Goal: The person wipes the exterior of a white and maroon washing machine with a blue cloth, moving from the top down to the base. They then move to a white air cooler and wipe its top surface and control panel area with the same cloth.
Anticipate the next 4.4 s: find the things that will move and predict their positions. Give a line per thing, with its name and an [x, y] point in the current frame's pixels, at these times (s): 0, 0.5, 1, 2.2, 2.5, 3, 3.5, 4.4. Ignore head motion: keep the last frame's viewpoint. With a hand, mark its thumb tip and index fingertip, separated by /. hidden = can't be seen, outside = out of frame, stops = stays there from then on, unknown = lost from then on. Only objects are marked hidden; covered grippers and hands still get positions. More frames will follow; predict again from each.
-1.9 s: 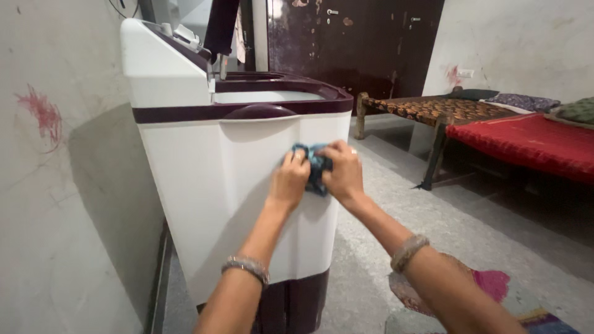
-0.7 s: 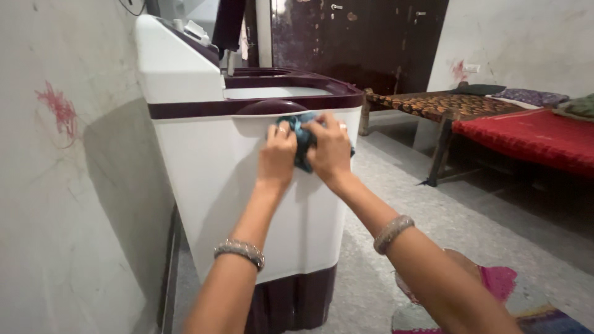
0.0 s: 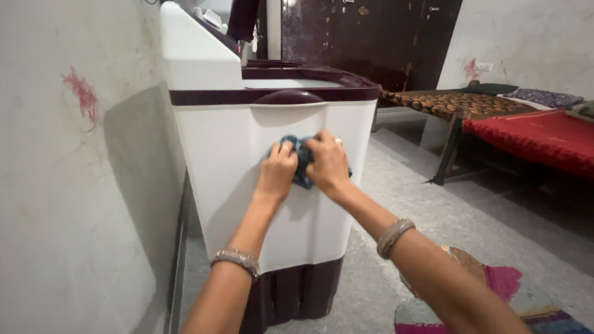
blue cloth: [302, 159] [281, 158] [268, 159] [212, 158] [211, 180] [205, 176] [216, 178] [208, 176]
left hand: [288, 163]/[293, 157] [269, 159]/[271, 156] [256, 168]/[259, 163] [196, 167]/[200, 157] [193, 186]/[198, 179] [187, 188]/[193, 173] [194, 182]/[199, 169] [206, 185]/[203, 169]
right hand: [313, 160]/[303, 144] [294, 160]/[283, 145] [281, 164]/[269, 148] [231, 165]/[219, 149] [229, 180]/[214, 171] [224, 181]/[208, 166] [226, 207]/[218, 173] [221, 190]/[218, 177]

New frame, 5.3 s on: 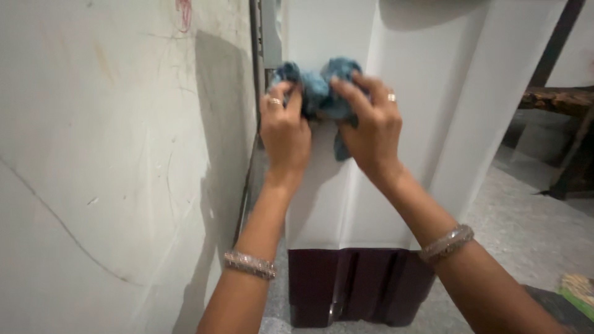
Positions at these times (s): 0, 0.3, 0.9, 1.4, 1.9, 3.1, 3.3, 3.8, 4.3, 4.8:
blue cloth: [317, 93] [316, 137] [320, 115] [351, 131] [401, 142] [446, 120] [453, 132] [505, 133] [515, 147] [474, 173]
left hand: [293, 111]/[299, 86] [303, 160]/[301, 132] [304, 145]/[305, 120] [336, 157]/[340, 135] [378, 161]/[390, 134] [426, 141]/[438, 114] [429, 153]/[443, 128] [476, 149]/[499, 126] [482, 164]/[506, 145] [459, 196]/[472, 168]
right hand: [346, 117]/[338, 84] [347, 156]/[329, 128] [343, 138]/[334, 112] [374, 156]/[367, 127] [423, 164]/[417, 134] [470, 140]/[470, 113] [469, 146]/[473, 124] [514, 144]/[528, 122] [531, 157]/[549, 130] [489, 192]/[485, 171]

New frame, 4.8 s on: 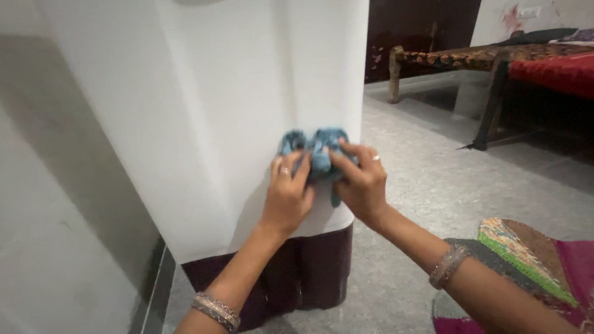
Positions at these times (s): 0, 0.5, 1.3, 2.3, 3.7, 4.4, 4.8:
blue cloth: [318, 155] [319, 173] [339, 152] [335, 181] [324, 188] [311, 223] [292, 227]
left hand: [306, 182]/[309, 151] [303, 198]/[312, 175] [322, 175]/[331, 158] [314, 200]/[323, 187] [303, 206]/[312, 197] [295, 235]/[302, 226] [278, 239]/[284, 229]
right hand: [343, 171]/[328, 151] [347, 190]/[328, 171] [355, 171]/[352, 153] [348, 196]/[345, 181] [342, 209]/[336, 192] [325, 237]/[317, 221] [314, 241]/[298, 229]

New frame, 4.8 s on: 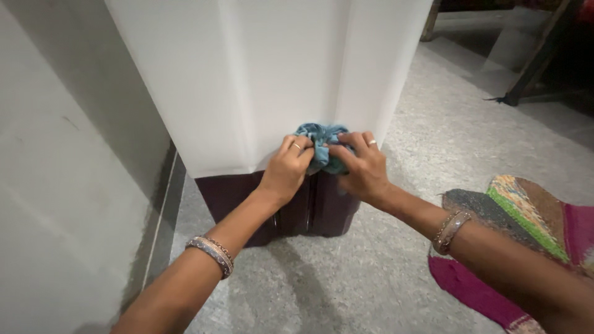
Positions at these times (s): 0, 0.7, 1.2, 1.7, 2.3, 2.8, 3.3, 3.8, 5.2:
blue cloth: [322, 147] [291, 84] [277, 93] [275, 81] [299, 110] [307, 106] [288, 113] [271, 122] [175, 101]
left hand: [305, 157]/[314, 148] [264, 114]/[274, 95] [249, 119]/[258, 101] [250, 111]/[258, 90] [275, 126]/[285, 114] [284, 121]/[294, 110] [263, 129]/[273, 119] [251, 137]/[259, 128] [162, 138]/[156, 109]
right hand: [342, 165]/[329, 149] [316, 109]/[309, 84] [302, 114]/[293, 94] [310, 106]/[295, 83] [325, 129]/[310, 107] [323, 125]/[317, 106] [308, 134]/[298, 113] [297, 143]/[280, 122] [212, 129]/[181, 104]

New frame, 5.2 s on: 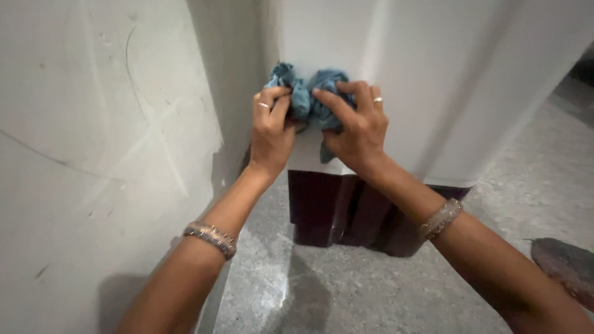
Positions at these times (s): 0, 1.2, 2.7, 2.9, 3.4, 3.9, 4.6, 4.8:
blue cloth: [308, 98] [307, 158] [309, 197] [310, 188] [309, 184] [325, 189] [324, 204] [321, 193]
left hand: [285, 129]/[290, 103] [287, 174]/[292, 158] [300, 207]/[302, 195] [299, 206]/[295, 183] [298, 203]/[299, 185] [317, 204]/[321, 187] [318, 212]/[321, 198] [313, 206]/[317, 194]
right hand: [332, 128]/[319, 101] [334, 171]/[312, 157] [328, 214]/[315, 195] [328, 207]/[321, 187] [323, 206]/[317, 184] [344, 211]/[337, 192] [336, 221]/[335, 200] [334, 214]/[331, 196]

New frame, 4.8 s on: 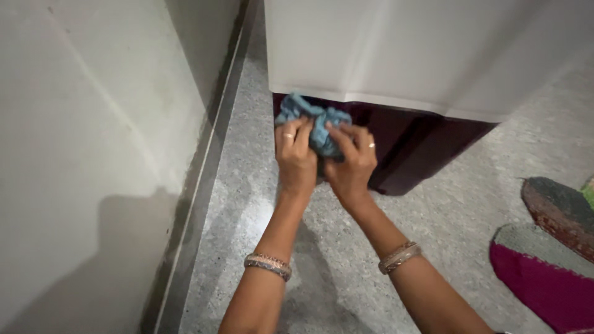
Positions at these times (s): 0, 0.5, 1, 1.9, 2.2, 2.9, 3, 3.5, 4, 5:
blue cloth: [316, 123] [296, 136] [291, 146] [320, 149] [322, 154] [308, 161] [306, 172] [296, 173] [303, 177] [313, 176]
left hand: [305, 140]/[310, 124] [282, 152]/[287, 134] [280, 160]/[281, 142] [315, 157]/[314, 145] [313, 167]/[316, 150] [301, 172]/[304, 159] [297, 184]/[300, 166] [285, 185]/[288, 169] [295, 189]/[296, 174] [302, 188]/[306, 174]
right hand: [331, 150]/[329, 128] [312, 158]/[303, 134] [307, 164]/[296, 143] [338, 167]/[332, 145] [337, 167]/[332, 149] [326, 178]/[316, 158] [323, 187]/[310, 166] [311, 190]/[303, 168] [318, 195]/[310, 177] [330, 189]/[322, 176]

